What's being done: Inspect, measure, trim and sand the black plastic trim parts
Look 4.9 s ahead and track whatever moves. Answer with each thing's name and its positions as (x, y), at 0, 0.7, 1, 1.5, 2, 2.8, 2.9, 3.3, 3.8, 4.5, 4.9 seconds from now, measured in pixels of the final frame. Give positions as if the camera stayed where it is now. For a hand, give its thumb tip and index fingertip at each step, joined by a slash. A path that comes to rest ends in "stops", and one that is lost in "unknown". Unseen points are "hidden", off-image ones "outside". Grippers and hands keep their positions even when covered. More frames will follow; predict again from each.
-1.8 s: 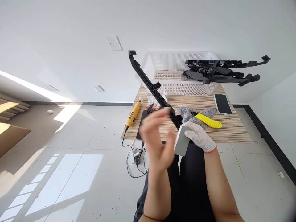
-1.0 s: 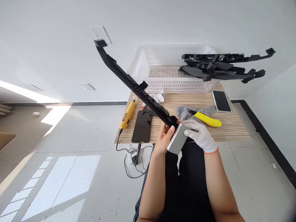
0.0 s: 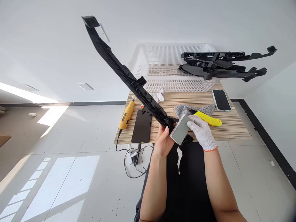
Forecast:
long black plastic trim part: (139, 91) (173, 101) (176, 101) (179, 103) (183, 103) (180, 101) (182, 102) (180, 102) stops
white and grey sanding block: (181, 129) (200, 113) (185, 126) (185, 120) (186, 121) (191, 114) (185, 123) (188, 113) (184, 118) (180, 124) (188, 112)
left hand: (168, 125)/(168, 117) (180, 128)/(173, 112) (183, 131)/(177, 114) (178, 134)/(181, 125) (182, 129)/(177, 122) (178, 134)/(175, 116) (178, 135)/(176, 116) (176, 137)/(176, 116) (173, 139)/(176, 117) (172, 139)/(176, 118) (172, 135)/(174, 118)
right hand: (186, 124)/(184, 123) (206, 118)/(205, 123) (190, 130)/(191, 120) (192, 120)/(188, 116) (194, 119)/(194, 107) (198, 117)/(199, 107) (194, 119)/(194, 108) (195, 117)/(195, 108) (194, 118)/(193, 109) (190, 120)/(188, 111) (192, 118)/(191, 111)

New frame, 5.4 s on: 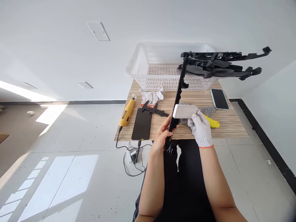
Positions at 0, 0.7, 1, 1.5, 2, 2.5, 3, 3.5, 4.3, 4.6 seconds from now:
white and grey sanding block: (185, 112) (179, 120) (179, 120) (180, 120) (182, 119) (184, 115) (187, 113) (184, 113) (179, 113) (182, 113)
left hand: (171, 134)/(173, 114) (173, 134)/(176, 118) (173, 134)/(176, 118) (173, 135)/(175, 116) (173, 134)/(175, 115) (173, 134)/(175, 115) (173, 134)/(175, 115) (172, 129)/(171, 114) (176, 126)/(170, 113) (175, 125)/(171, 116)
right hand: (192, 115)/(189, 109) (189, 117)/(185, 112) (188, 118)/(184, 112) (190, 116)/(186, 111) (190, 116)/(186, 111) (189, 116)/(187, 111) (193, 113)/(189, 112) unknown

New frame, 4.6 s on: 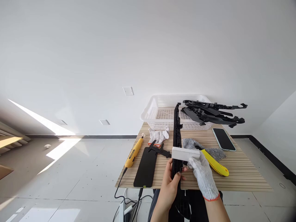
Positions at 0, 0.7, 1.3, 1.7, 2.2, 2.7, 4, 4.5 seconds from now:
white and grey sanding block: (185, 154) (185, 159) (185, 158) (186, 154) (186, 155) (185, 155) (183, 158) (181, 161)
left hand: (179, 169)/(175, 157) (180, 172)/(177, 157) (181, 172)/(177, 156) (182, 172)/(179, 156) (181, 173)/(180, 157) (181, 173)/(180, 158) (183, 172)/(182, 158) (184, 172)/(183, 161)
right hand: (189, 156)/(188, 152) (191, 153)/(189, 146) (192, 153)/(191, 145) (191, 155)/(190, 146) (191, 155)/(189, 146) (190, 156)/(188, 148) (189, 156)/(187, 148) (188, 157)/(186, 149)

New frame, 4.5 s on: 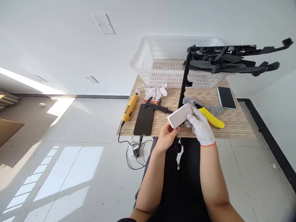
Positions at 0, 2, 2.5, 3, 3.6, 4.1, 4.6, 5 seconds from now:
white and grey sanding block: (180, 116) (183, 106) (186, 109) (179, 122) (178, 117) (180, 117) (187, 109) (189, 107)
left hand: (182, 125)/(182, 116) (182, 126)/(178, 110) (181, 125)/(177, 110) (182, 128)/(178, 112) (181, 125)/(179, 113) (181, 125)/(182, 117) (182, 126)/(181, 115) (181, 125)/(179, 110)
right hand: (188, 112)/(186, 105) (187, 113)/(191, 104) (197, 108)/(193, 104) (184, 116)/(185, 106) (186, 114)/(186, 108) (187, 114)/(186, 106) (192, 110)/(190, 105) (193, 108)/(192, 105)

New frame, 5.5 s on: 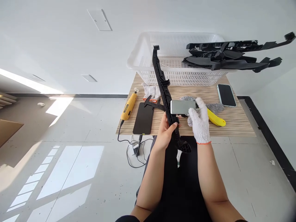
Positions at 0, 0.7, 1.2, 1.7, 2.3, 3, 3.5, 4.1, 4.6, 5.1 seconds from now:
long black plastic trim part: (166, 97) (171, 99) (170, 101) (175, 102) (179, 105) (178, 105) (180, 105) (180, 103) (178, 104) (175, 103)
white and grey sanding block: (183, 107) (188, 110) (183, 109) (179, 111) (177, 114) (179, 110) (181, 111) (179, 112) (187, 108) (177, 113)
left hand: (178, 121)/(174, 109) (173, 118)/(174, 111) (174, 118)/(176, 113) (178, 120)/(180, 114) (179, 121)/(181, 113) (180, 121)/(179, 110) (180, 121)/(180, 113) stops
right hand: (191, 109)/(196, 99) (199, 108)/(198, 119) (190, 111)/(186, 108) (185, 113)/(190, 100) (186, 110)/(187, 104) (185, 110)/(186, 109) (185, 112)/(186, 106) (184, 114)/(185, 107) (193, 108)/(192, 102) (188, 110)/(187, 108)

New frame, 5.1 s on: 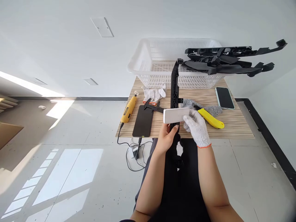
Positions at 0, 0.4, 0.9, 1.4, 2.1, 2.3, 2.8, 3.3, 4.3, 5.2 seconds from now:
white and grey sanding block: (176, 115) (178, 115) (177, 116) (183, 113) (172, 117) (177, 113) (173, 118) (177, 117) (180, 116) (180, 117)
right hand: (186, 113)/(186, 110) (188, 111)/(188, 108) (188, 112)/(186, 109) (189, 111)/(188, 108) (183, 115)/(184, 108) (184, 114)/(184, 107) (178, 120)/(179, 112) (187, 111)/(185, 109) (187, 111)/(185, 111) (185, 114)/(184, 111)

